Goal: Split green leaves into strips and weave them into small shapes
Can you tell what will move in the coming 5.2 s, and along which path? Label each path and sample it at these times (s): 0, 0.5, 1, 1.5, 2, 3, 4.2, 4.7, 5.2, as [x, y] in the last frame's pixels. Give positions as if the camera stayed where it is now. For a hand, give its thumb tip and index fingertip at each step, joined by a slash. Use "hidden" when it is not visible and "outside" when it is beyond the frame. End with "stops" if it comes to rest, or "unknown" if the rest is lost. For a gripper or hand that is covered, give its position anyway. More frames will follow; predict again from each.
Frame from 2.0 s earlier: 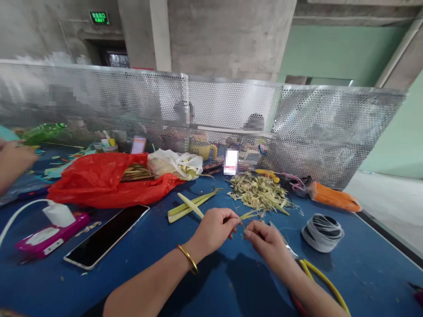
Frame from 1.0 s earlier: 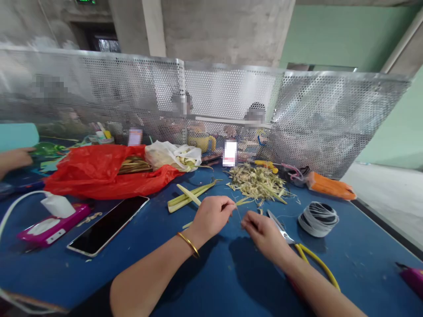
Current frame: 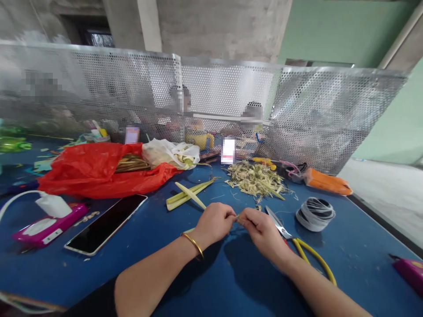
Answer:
bundle of pale green leaf strips: [228, 222] [224, 221] [219, 235] [222, 239] [227, 240] [225, 245] [224, 246] [225, 266] [225, 269]
left hand: [234, 217]/[237, 225] [242, 217]/[244, 223] [240, 214]/[240, 217] [239, 214]/[242, 217] [238, 210]/[241, 213] [241, 218]/[241, 213] [239, 213]/[239, 217] [246, 226]/[239, 231] [245, 234]/[243, 236]
right hand: [240, 218]/[243, 231] [245, 213]/[250, 222] [244, 212]/[246, 223] [245, 210]/[245, 217] [239, 221]/[234, 222] [243, 214]/[249, 224] [242, 217]/[243, 224] stops

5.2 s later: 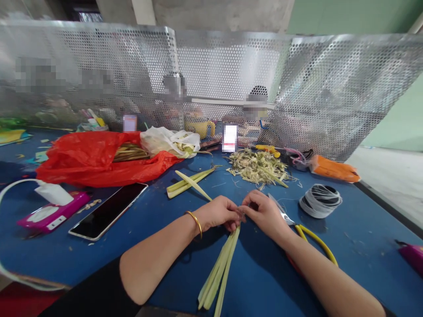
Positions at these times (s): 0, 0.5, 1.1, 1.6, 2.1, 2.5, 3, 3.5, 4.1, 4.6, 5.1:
bundle of pale green leaf strips: [226, 254] [226, 251] [226, 248] [227, 246] [222, 239] [222, 239] [222, 234] [220, 224] [225, 234] [227, 242] [226, 247]
left hand: [247, 221]/[244, 223] [248, 212]/[247, 219] [246, 210]/[242, 211] [243, 213]/[241, 211] [235, 206]/[239, 209] [237, 205]/[239, 207] [238, 203]/[240, 206] [227, 195]/[228, 200] [242, 192]/[237, 198] [242, 201]/[237, 205] [242, 209]/[240, 215]
right hand: [242, 206]/[245, 211] [253, 190]/[251, 191] [242, 214]/[249, 221] [248, 205]/[242, 200] [244, 209]/[238, 206] [241, 209]/[237, 210] [242, 204]/[243, 208] [247, 199]/[251, 205] [244, 199]/[246, 206] stops

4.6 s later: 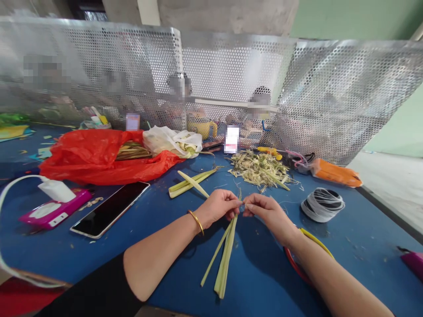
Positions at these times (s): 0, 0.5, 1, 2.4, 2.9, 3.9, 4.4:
bundle of pale green leaf strips: [228, 243] [227, 249] [228, 252] [229, 242] [219, 238] [220, 236] [223, 232]
left hand: [244, 202]/[239, 206] [244, 210]/[242, 217] [246, 210]/[245, 216] [244, 212]/[242, 209] [236, 203]/[239, 205] [241, 202]/[241, 205] [238, 198]/[239, 205]
right hand: [245, 204]/[247, 209] [246, 202]/[248, 210] [250, 198]/[246, 194] [245, 210]/[236, 206] [247, 208]/[237, 204] [242, 204]/[241, 208] [248, 200]/[248, 205]

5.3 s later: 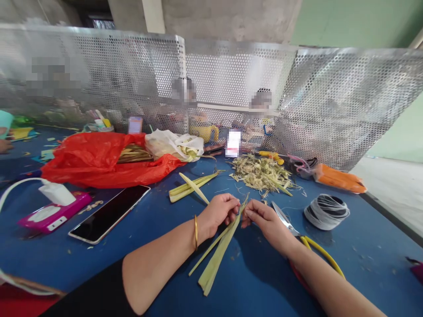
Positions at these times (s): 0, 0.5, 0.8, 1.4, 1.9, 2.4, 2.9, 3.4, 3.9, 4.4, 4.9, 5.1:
bundle of pale green leaf strips: [225, 242] [224, 236] [228, 232] [220, 230] [219, 208] [218, 186] [225, 162] [225, 169] [229, 173] [230, 174] [236, 172] [233, 176]
scissors with red and yellow handles: [300, 242] [300, 242] [300, 242] [300, 242] [297, 242] [298, 237] [267, 190] [255, 204] [257, 204] [261, 203] [291, 189] [271, 193]
left hand: [240, 201]/[239, 207] [242, 200]/[243, 205] [251, 201]/[248, 207] [251, 202]/[244, 212] [242, 194]/[238, 200] [239, 178]/[235, 184] [236, 162]/[229, 170] [231, 168]/[226, 177] [234, 174]/[230, 183] [237, 174]/[230, 182] [258, 154]/[252, 161] [243, 158]/[247, 164]
right hand: [243, 209]/[246, 220] [245, 209]/[247, 221] [251, 205]/[251, 214] [251, 212]/[251, 220] [303, 252]/[300, 248] [310, 254]/[298, 226] [277, 180]/[256, 185] [263, 192]/[240, 198] [265, 190]/[242, 196] [265, 186]/[248, 196] [289, 177]/[276, 186] [266, 188]/[266, 192]

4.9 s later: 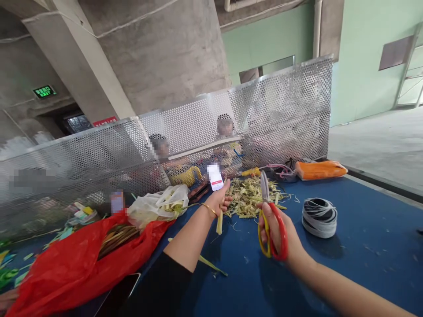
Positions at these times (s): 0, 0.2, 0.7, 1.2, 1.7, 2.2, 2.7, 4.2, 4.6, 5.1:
bundle of pale green leaf strips: [221, 211] [219, 218] [235, 272] [252, 229] [243, 232] [240, 230] [242, 245] [241, 244] [235, 249] [231, 257]
scissors with red and yellow handles: [269, 214] [259, 223] [248, 258] stops
left hand: [233, 185]/[231, 194] [222, 194]/[228, 198] [227, 235]/[235, 231] [232, 244]/[239, 244] [249, 257]/[258, 258] [250, 260]/[256, 261] [248, 252]/[259, 266] [237, 244]/[247, 251] [230, 240]/[236, 244] [232, 240]/[240, 249]
right hand: [260, 204]/[257, 215] [251, 220]/[254, 223] [248, 252]/[233, 240] [246, 231]/[247, 233] [245, 227]/[249, 229] [243, 243]/[242, 240] [244, 237]/[248, 223] [252, 234]/[248, 237] [241, 290]/[244, 301] [241, 258]/[241, 262]

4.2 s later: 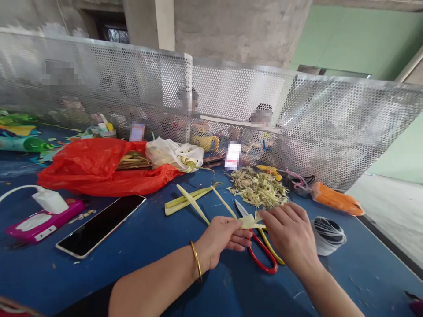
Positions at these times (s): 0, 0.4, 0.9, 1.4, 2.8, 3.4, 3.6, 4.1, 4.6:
bundle of pale green leaf strips: [248, 221] [241, 222] [237, 226] [249, 232] [243, 223] [243, 227] [235, 221] [238, 225] [249, 228]
left hand: [243, 219]/[250, 229] [237, 213]/[241, 218] [244, 214]/[246, 224] [255, 223]/[257, 240] [248, 219]/[253, 227] [245, 222]/[252, 227] [235, 209]/[240, 212] [242, 215]/[249, 220] [247, 218]/[257, 226]
right hand: [264, 219]/[257, 219] [237, 253]/[233, 261] [247, 231]/[244, 234] [257, 218]/[258, 227] [267, 221]/[262, 214] [256, 241]/[251, 242] [242, 248]/[233, 245] [239, 255]/[226, 250] [249, 221]/[250, 236]

